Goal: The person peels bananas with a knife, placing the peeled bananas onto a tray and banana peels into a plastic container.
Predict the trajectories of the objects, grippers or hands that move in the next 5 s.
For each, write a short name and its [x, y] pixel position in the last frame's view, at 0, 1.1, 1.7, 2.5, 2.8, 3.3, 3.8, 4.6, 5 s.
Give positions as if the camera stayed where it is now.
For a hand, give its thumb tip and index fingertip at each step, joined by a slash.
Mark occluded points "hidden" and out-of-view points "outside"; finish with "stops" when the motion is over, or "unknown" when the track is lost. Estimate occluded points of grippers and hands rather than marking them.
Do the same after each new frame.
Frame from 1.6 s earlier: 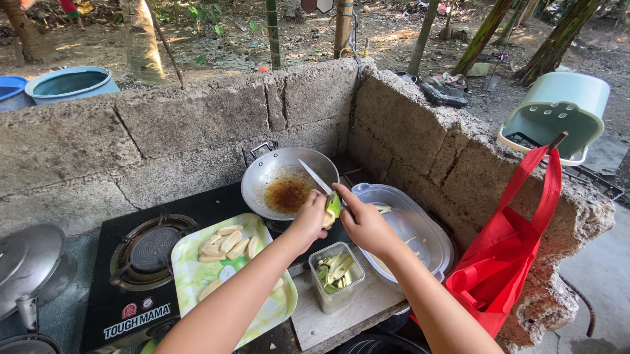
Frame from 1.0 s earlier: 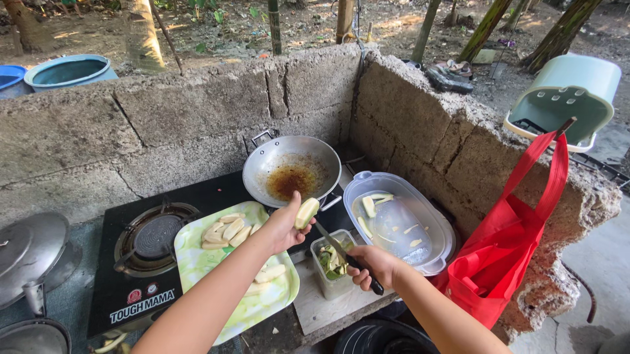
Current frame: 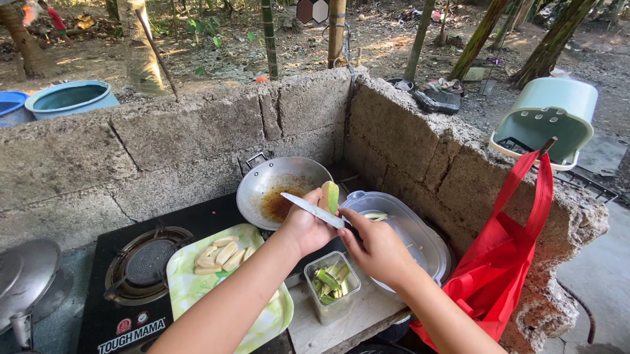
black-handled kitchen knife: [330, 218] [323, 190] [324, 174] [342, 270] [338, 207] [321, 214] [327, 203] [321, 188] [356, 184]
small banana: [330, 200] [331, 196] [330, 198] [294, 218] [307, 207] [321, 191] [323, 190] [329, 201] [329, 214]
strip of green banana peel: hidden hidden hidden hidden hidden hidden hidden [333, 201] [369, 172]
left hand: [323, 190]/[332, 196] [321, 184]/[333, 190] [321, 185]/[332, 192] [285, 202]/[299, 214] [304, 199]/[314, 211] [310, 181]/[326, 199] [313, 181]/[329, 199] [323, 193]/[328, 209] [319, 200]/[334, 217]
right hand: [340, 234]/[340, 209] [344, 212]/[339, 188] [339, 201]/[337, 174] [344, 264]/[336, 281] [351, 226]/[347, 217] [331, 229]/[339, 230] [338, 220]/[341, 216] [345, 212]/[341, 176] [363, 187]/[352, 189]

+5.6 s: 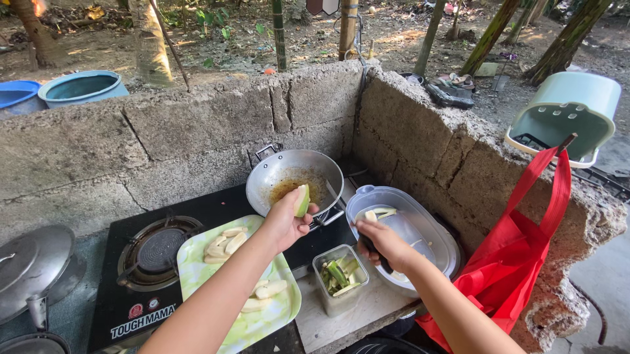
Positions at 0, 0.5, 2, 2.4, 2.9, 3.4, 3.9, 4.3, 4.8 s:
black-handled kitchen knife: [364, 239] [329, 211] [329, 187] [332, 180] [328, 186] [336, 166] [344, 256] [376, 239] [360, 180]
small banana: [301, 201] [326, 187] [336, 183] [339, 188] [339, 188] [338, 192] [308, 194] [307, 201] [314, 199]
strip of green banana peel: hidden hidden [346, 180] [347, 184] [343, 183] [347, 185] [346, 243] [341, 268] [341, 268]
left hand: [299, 189]/[307, 197] [320, 176]/[329, 182] [330, 169]/[341, 182] [331, 177]/[342, 187] [331, 169]/[343, 185] [334, 175]/[344, 189] [300, 182]/[316, 199] [301, 185]/[312, 199] [311, 176]/[335, 192]
right hand: [361, 224]/[352, 229] [340, 226]/[344, 219] [349, 206]/[351, 163] [350, 206]/[348, 165] [352, 207]/[354, 158] [354, 191]/[347, 165] [347, 253]/[334, 261] [365, 227]/[356, 237] [365, 183]/[348, 176]

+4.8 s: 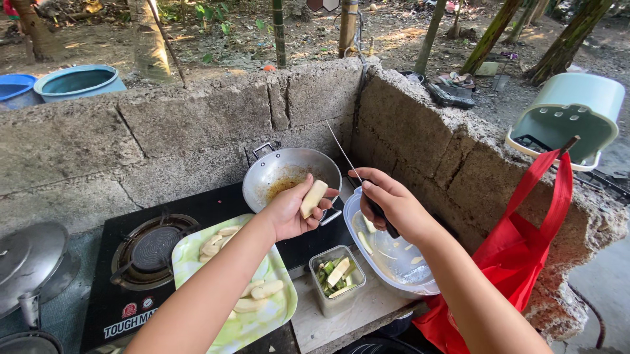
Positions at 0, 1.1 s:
black-handled kitchen knife: [360, 181] [305, 216]
left hand: [310, 175]/[334, 192] [268, 162]/[309, 176]
right hand: [365, 184]/[348, 176] [318, 231]/[309, 185]

